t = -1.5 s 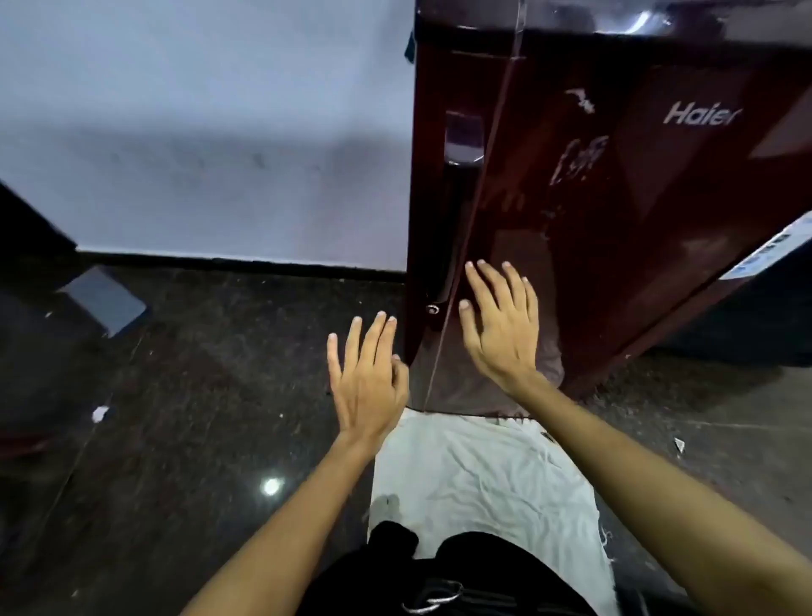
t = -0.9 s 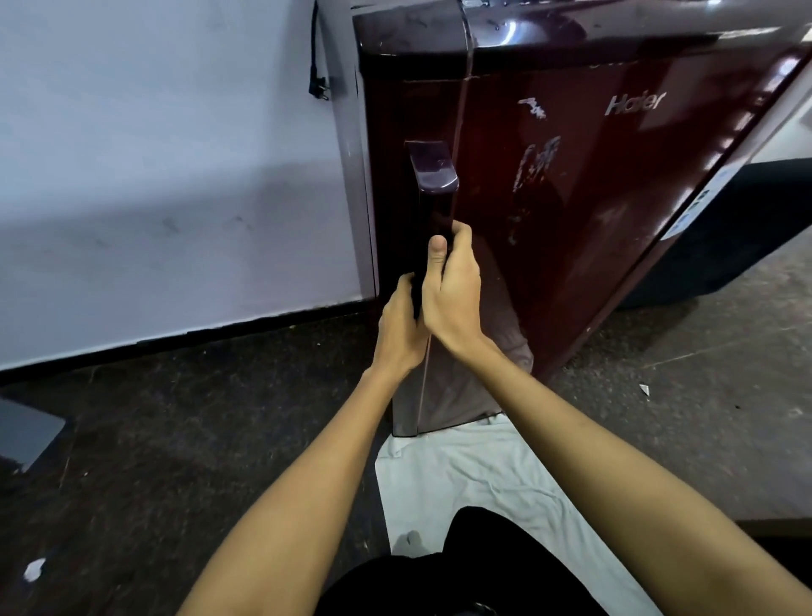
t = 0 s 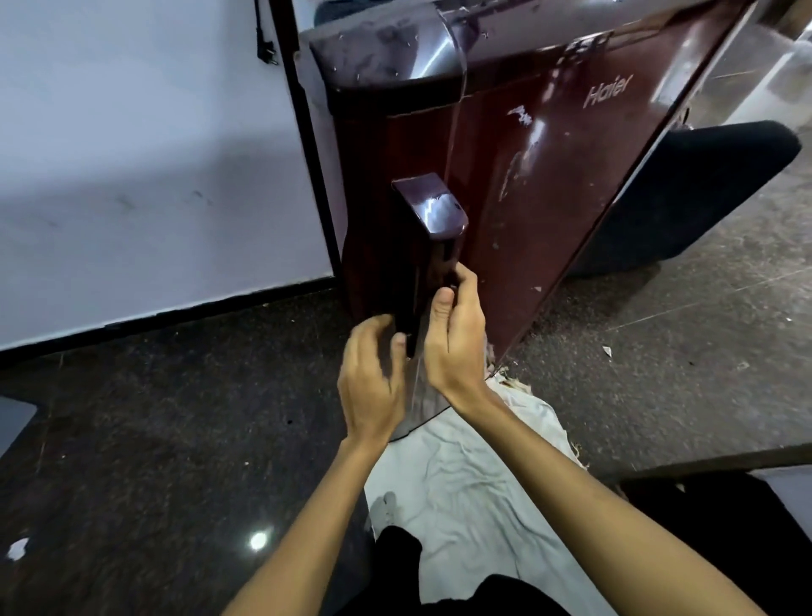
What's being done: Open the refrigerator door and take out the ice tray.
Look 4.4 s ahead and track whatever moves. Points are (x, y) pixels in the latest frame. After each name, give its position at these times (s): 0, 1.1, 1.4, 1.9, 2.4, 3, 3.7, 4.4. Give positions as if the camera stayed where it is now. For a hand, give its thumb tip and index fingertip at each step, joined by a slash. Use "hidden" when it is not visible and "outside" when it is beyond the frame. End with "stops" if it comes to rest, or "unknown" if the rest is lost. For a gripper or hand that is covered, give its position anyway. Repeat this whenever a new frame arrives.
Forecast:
maroon refrigerator door: (507, 197) (623, 320) (665, 337) (716, 326) (711, 307) (723, 306) (607, 262) (607, 262)
white ice tray: hidden (444, 84) (444, 84) (444, 84) (444, 84) (444, 84) (444, 84) (432, 69)
left hand: (397, 333)/(387, 316) (624, 510)/(580, 473) (724, 544)/(687, 488) (759, 551)/(713, 501) (738, 528)/(693, 481) (654, 490)/(616, 456) (462, 254)/(438, 238) (397, 59)/(345, 47)
right hand: (444, 282)/(439, 263) (701, 570)/(713, 508) (736, 561)/(802, 505) outside outside (761, 497)/(795, 466) (544, 236)/(551, 211) (485, 48)/(493, 39)

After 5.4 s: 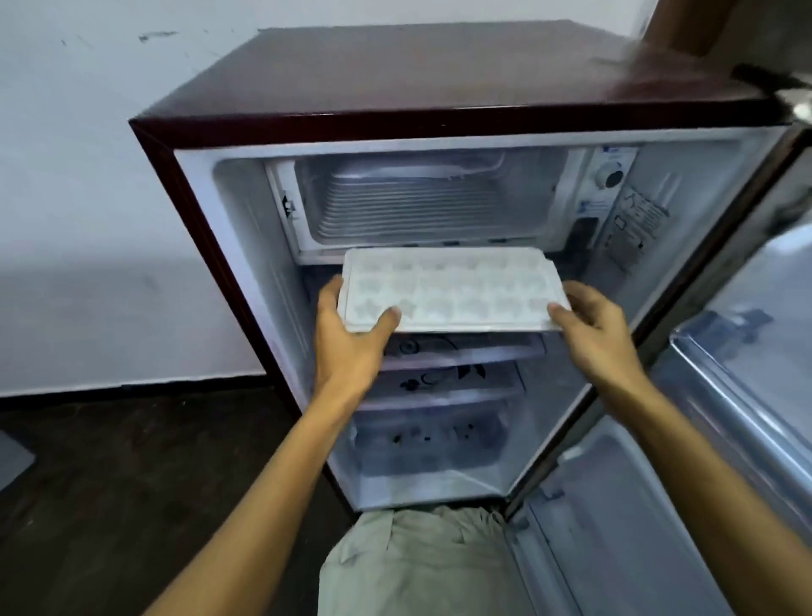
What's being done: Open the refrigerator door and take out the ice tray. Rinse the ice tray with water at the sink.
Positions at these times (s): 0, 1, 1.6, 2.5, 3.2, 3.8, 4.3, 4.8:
white ice tray: (450, 290) outside outside hidden hidden hidden hidden hidden
left hand: (393, 306)/(345, 272) outside/(469, 574) outside unknown
right hand: (549, 300)/(551, 278) outside unknown

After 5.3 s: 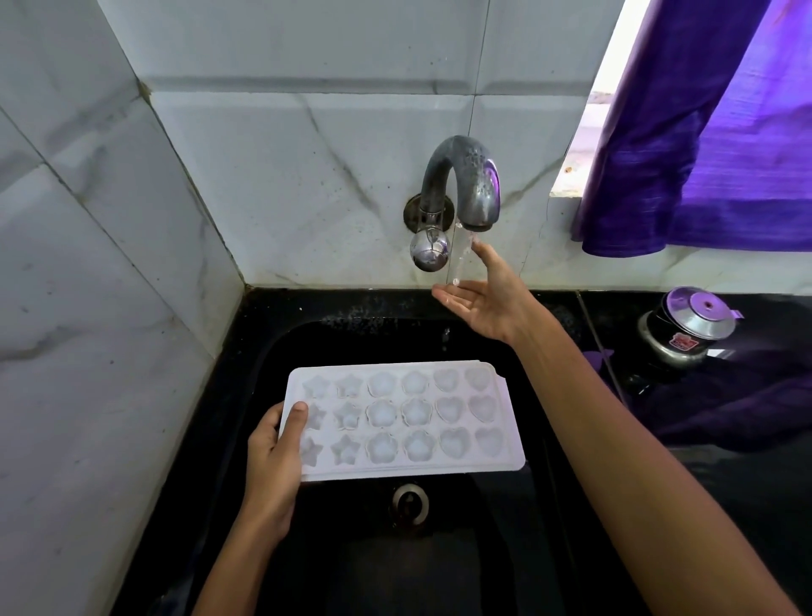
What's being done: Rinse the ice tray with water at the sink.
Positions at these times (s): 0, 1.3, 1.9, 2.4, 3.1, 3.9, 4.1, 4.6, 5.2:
white ice tray: (401, 419) (422, 389) (418, 379) (422, 374) (451, 387) (464, 381) (505, 388) (534, 385) (540, 368)
left hand: (300, 403)/(312, 401) (320, 377)/(334, 379) (316, 373)/(331, 376) (323, 368)/(335, 369) (349, 364)/(367, 372) (353, 358)/(382, 374) (388, 357)/(416, 371) (413, 349)/(441, 364) (424, 341)/(450, 350)
right hand: (469, 239)/(448, 287) (406, 408)/(455, 333) (397, 436)/(439, 349) (393, 445)/(425, 358) (433, 368)/(453, 318) (450, 395)/(463, 340) (433, 388)/(443, 331) (434, 396)/(437, 340) (442, 397)/(430, 352)

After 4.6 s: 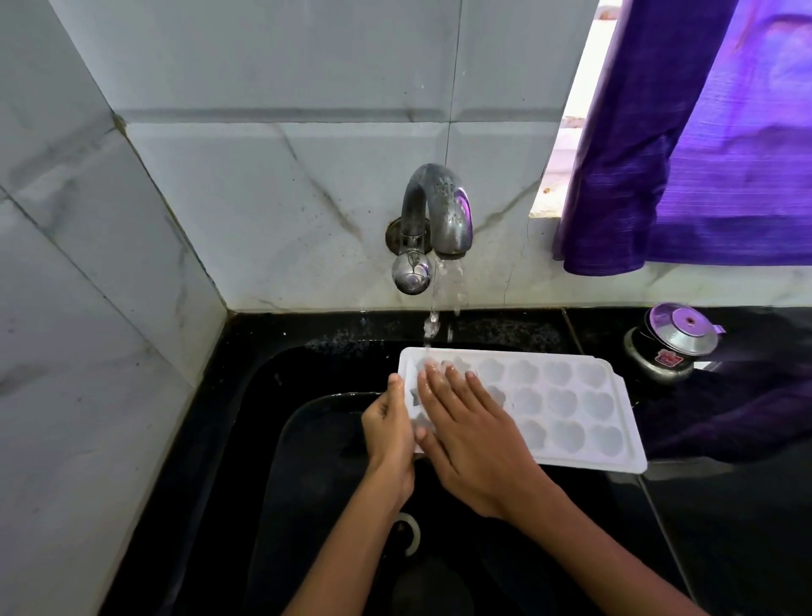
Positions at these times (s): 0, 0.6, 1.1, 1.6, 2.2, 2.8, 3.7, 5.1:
white ice tray: (520, 408) (526, 389) (514, 374) (421, 392) (410, 401) (415, 485) (396, 442) (419, 404)
left hand: (397, 374)/(426, 388) (408, 366)/(434, 374) (402, 362)/(428, 363) (313, 372)/(336, 376) (301, 383)/(325, 384) (293, 479)/(340, 469) (302, 454)/(317, 436) (322, 406)/(328, 387)
right hand: (417, 424)/(420, 365) (426, 425)/(414, 377) (413, 396)/(414, 345) (400, 433)/(399, 368) (491, 379)/(516, 347) (518, 476)/(519, 470) (470, 405)/(466, 377) (421, 413)/(435, 356)

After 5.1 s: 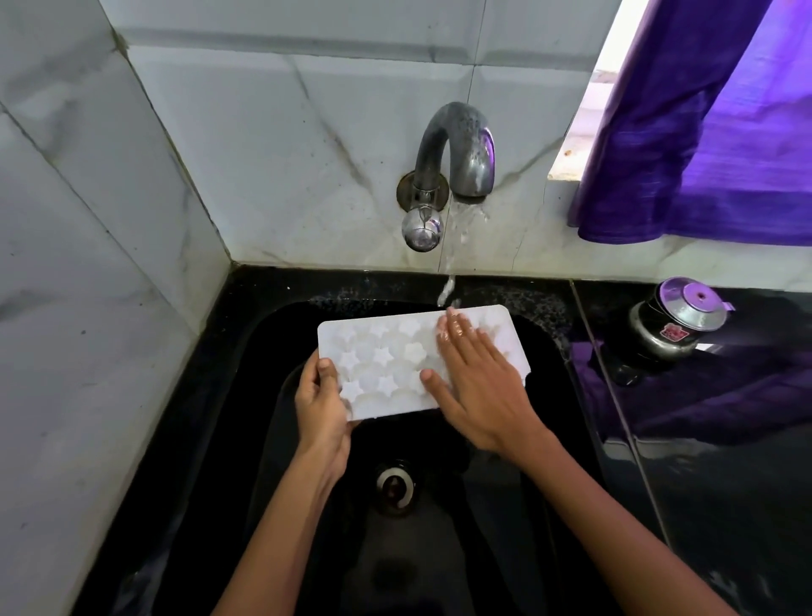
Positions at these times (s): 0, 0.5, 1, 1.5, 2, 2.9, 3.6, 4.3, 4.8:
white ice tray: (421, 362) (442, 356) (482, 357) (508, 342) (450, 350) (393, 349) (431, 432) (407, 448) (343, 392)
left hand: (325, 357)/(331, 341) (345, 345)/(351, 331) (384, 340)/(396, 330) (413, 328)/(415, 315) (356, 333)/(365, 323) (292, 335)/(297, 320) (298, 392)/(364, 414) (307, 449)/(327, 444) (220, 416)/(264, 390)
right hand: (425, 368)/(441, 315) (422, 354)/(441, 301) (436, 377)/(438, 322) (421, 369)/(405, 322) (393, 359)/(394, 308) (494, 317)/(474, 336) (540, 432)/(534, 431) (536, 440)/(508, 437) (424, 369)/(429, 342)

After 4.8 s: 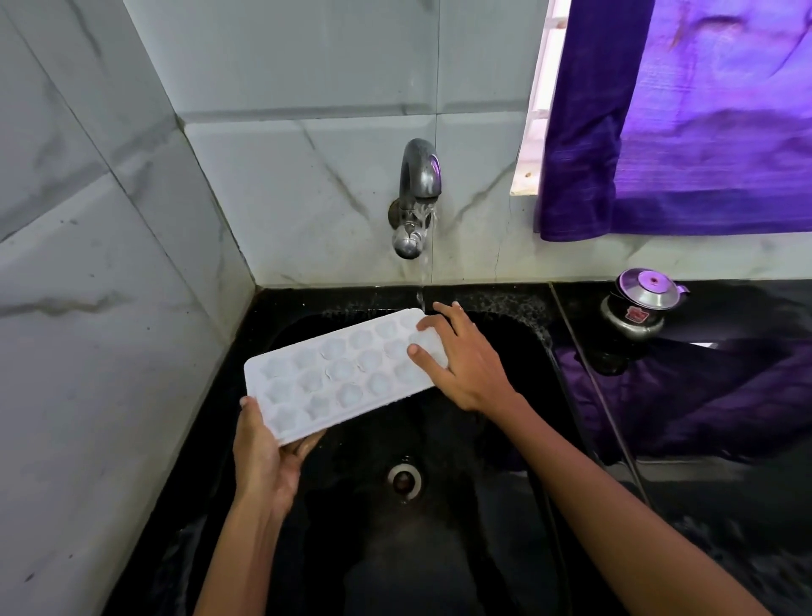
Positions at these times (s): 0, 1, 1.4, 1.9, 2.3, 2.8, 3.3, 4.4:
left hand: (250, 391)/(284, 375) (263, 405)/(289, 384) (272, 406)/(295, 388) (258, 411)/(283, 395) (254, 401)/(276, 382) (272, 397)/(293, 378) stops
right hand: (412, 346)/(418, 328) (398, 363)/(414, 326) (393, 368)/(415, 325) (405, 382)/(417, 345) (397, 362)/(406, 330) (412, 351)/(424, 328) (418, 355)/(435, 334) (435, 377)/(441, 353)

